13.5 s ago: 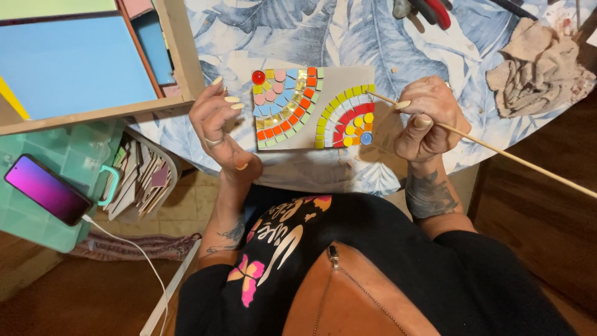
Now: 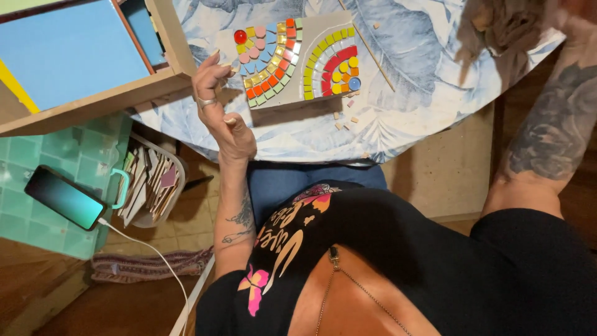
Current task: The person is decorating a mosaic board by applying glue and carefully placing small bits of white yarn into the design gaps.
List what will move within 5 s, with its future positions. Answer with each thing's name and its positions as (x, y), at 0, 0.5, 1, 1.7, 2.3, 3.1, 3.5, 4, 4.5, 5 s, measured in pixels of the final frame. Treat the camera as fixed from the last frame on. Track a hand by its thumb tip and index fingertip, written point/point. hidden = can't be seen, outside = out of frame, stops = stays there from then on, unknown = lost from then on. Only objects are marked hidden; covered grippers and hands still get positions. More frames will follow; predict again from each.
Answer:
small pink square tile: hidden hidden hidden (358, 116) (339, 124) (337, 135) (336, 134) (330, 140) (303, 105) (297, 98)
left hand: (228, 119)/(227, 70) (227, 119)/(229, 71) (229, 123)/(232, 73) (242, 169)/(231, 139) (319, 164)/(337, 121) (296, 138)/(337, 128) (294, 137)/(336, 126) (291, 145)/(332, 131) (277, 158)/(302, 143) (267, 152)/(291, 145)

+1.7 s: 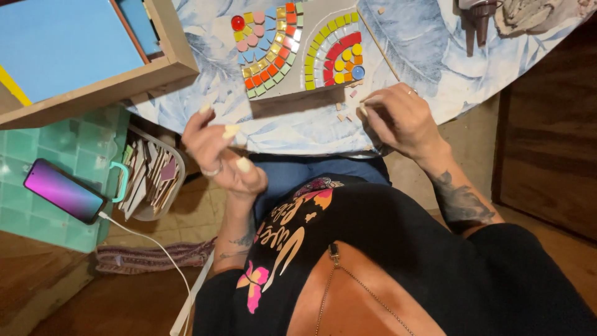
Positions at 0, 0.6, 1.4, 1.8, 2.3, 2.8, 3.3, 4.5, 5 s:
small pink square tile: (362, 109) (343, 118) (341, 129) (339, 129) (333, 134) (306, 99) (300, 92) (300, 90) (303, 87)
left hand: (243, 165)/(232, 134) (323, 161)/(340, 115) (298, 133)/(340, 121) (296, 132)/(339, 120) (293, 140)/(335, 125) (279, 154)/(304, 138) (268, 148)/(293, 140) (268, 147)/(290, 138) (280, 144)/(299, 139)
right hand: (363, 107)/(364, 104) (348, 119)/(346, 120) (344, 134)/(345, 120) (345, 135)/(344, 116) (335, 135)/(341, 126) (305, 99)/(317, 89) (302, 101)/(307, 80) (312, 95)/(300, 87) (405, 56)/(403, 48)

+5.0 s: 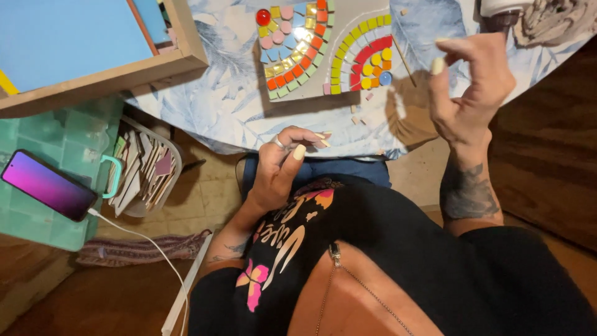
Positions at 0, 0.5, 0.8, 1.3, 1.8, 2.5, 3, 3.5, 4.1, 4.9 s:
left hand: (301, 147)/(319, 141) (315, 146)/(330, 139) (314, 147)/(329, 139) (311, 147)/(326, 135) (333, 130)/(341, 125) (309, 172)/(306, 165) (315, 180)/(311, 176) (304, 172)/(306, 174) (311, 172)/(310, 170) (300, 174)/(300, 169)
right hand: (438, 61)/(435, 52) (370, 103)/(384, 92) (370, 98)/(383, 93) (362, 117)/(362, 114) (384, 112)/(378, 108) (389, 140)/(388, 142) (382, 152)/(382, 155) (377, 167)/(372, 166) (374, 175)/(373, 175) (340, 187)/(337, 176)

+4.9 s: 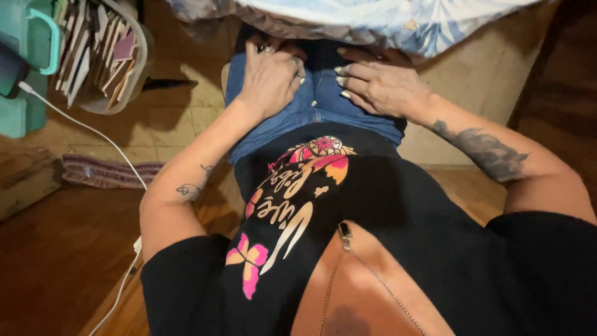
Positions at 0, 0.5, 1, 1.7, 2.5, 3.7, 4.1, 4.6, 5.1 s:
left hand: (297, 78)/(297, 73) (318, 94)/(318, 94) (325, 87)/(319, 87) outside unknown
right hand: (345, 96)/(344, 82) (335, 96)/(332, 84) (346, 93)/(343, 85) outside outside outside outside outside outside

